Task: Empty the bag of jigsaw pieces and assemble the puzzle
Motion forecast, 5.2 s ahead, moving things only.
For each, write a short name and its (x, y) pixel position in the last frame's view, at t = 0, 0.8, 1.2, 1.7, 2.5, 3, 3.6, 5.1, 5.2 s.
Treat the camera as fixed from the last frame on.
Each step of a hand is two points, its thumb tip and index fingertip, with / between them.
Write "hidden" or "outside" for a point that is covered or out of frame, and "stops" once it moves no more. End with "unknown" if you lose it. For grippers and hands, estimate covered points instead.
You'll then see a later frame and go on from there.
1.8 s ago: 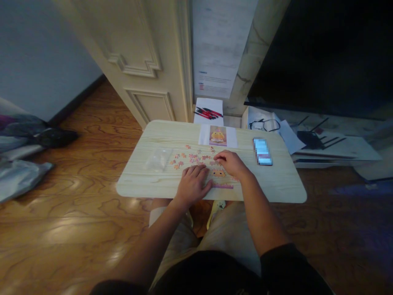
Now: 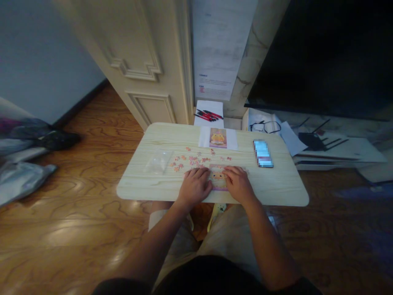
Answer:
left hand: (210, 182)/(212, 173) (208, 182)/(209, 177) (208, 182)/(211, 175) (214, 187)/(216, 175) (215, 189)/(216, 180) stops
right hand: (228, 177)/(220, 174) (233, 176)/(226, 172) (233, 177)/(227, 174) (227, 181)/(223, 174) (224, 185)/(221, 175) stops

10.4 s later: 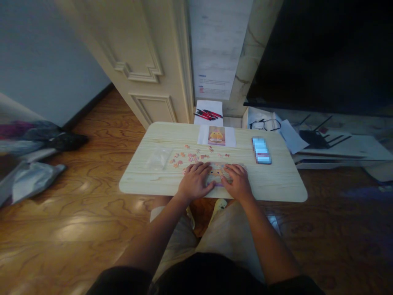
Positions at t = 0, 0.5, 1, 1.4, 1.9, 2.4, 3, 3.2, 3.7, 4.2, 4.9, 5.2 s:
left hand: (214, 183)/(213, 169) (215, 186)/(214, 172) (213, 185)/(212, 172) (213, 184)/(212, 170) (213, 183)/(212, 169) (214, 183)/(214, 169) (212, 182)/(213, 171) (212, 183)/(213, 174) (207, 178)/(209, 176) (193, 181)/(197, 177) (197, 185)/(200, 180) (189, 178)/(192, 171)
right hand: (223, 177)/(222, 169) (219, 182)/(217, 169) (220, 180)/(220, 169) (221, 180)/(221, 169) (221, 180)/(221, 169) (221, 180)/(221, 168) (224, 170)/(220, 165) (216, 156)/(212, 153) (202, 159)/(200, 157) (200, 163)/(200, 160) (202, 165)/(202, 163) (203, 165)/(200, 165)

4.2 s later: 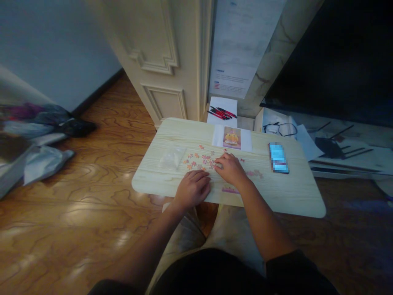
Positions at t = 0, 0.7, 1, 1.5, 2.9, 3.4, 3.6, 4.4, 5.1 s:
small pink jigsaw piece: (214, 164) (216, 166) (216, 166) (219, 170) (239, 172) (247, 175) (251, 175) hidden hidden
left hand: (208, 185)/(212, 181) (212, 190)/(215, 185) (205, 181)/(208, 174) (194, 165)/(195, 164) (221, 181)/(222, 179) (214, 174)/(216, 174) (220, 180)/(222, 176) (232, 188)/(234, 180) (226, 177)/(227, 164)
right hand: (216, 166)/(215, 162) (217, 168)/(217, 166) (219, 168)/(215, 168) (222, 170)/(218, 170) (239, 175)/(238, 172) (248, 179)/(245, 175) (253, 177)/(249, 174) (245, 180)/(239, 172) (249, 181)/(243, 173)

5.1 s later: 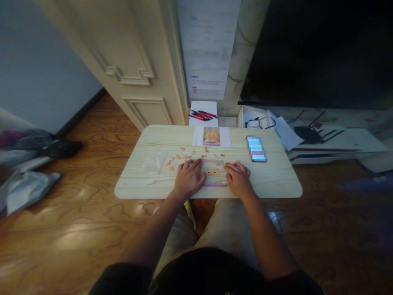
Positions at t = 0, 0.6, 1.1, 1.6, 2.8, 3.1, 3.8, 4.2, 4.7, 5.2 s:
small pink jigsaw piece: hidden hidden hidden hidden hidden hidden (229, 171) (236, 173) (225, 174) (217, 177)
left hand: (205, 173)/(206, 161) (211, 176)/(211, 164) (210, 176)/(211, 166) (210, 179)/(212, 173) (208, 178)/(211, 172) (209, 180)/(213, 173) (207, 177)/(211, 171) (207, 178)/(211, 171) (204, 176)/(209, 169) (206, 180)/(213, 171)
right hand: (229, 174)/(223, 168) (247, 171)/(241, 166) (242, 161)/(238, 159) (240, 163)/(236, 162) (236, 166)/(233, 165) (235, 167)/(231, 166) (232, 168)/(230, 168) (243, 174)/(238, 172) (231, 180)/(223, 176) (223, 185)/(215, 180)

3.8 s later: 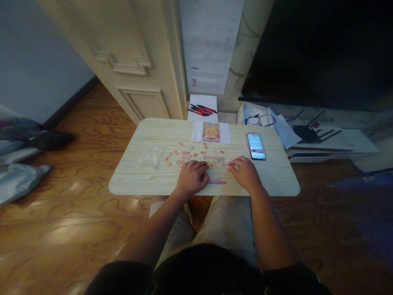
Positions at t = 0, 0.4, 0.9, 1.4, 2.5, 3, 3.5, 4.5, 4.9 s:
small pink jigsaw piece: (228, 168) (235, 170) (224, 171) (216, 174) hidden hidden hidden hidden hidden
left hand: (206, 174)/(210, 168) (206, 175)/(210, 168) (202, 173)/(208, 166) (205, 177)/(212, 168) (205, 177)/(212, 167) (205, 177)/(212, 167) (203, 170)/(204, 167) (208, 187)/(217, 180) (209, 186)/(216, 181)
right hand: (231, 166)/(229, 165) (242, 172)/(237, 169) (230, 178)/(222, 173) (221, 183)/(214, 178) (219, 170)/(214, 160) (224, 174)/(215, 168) (227, 180)/(218, 174) (216, 165)/(214, 164) (215, 165)/(214, 164)

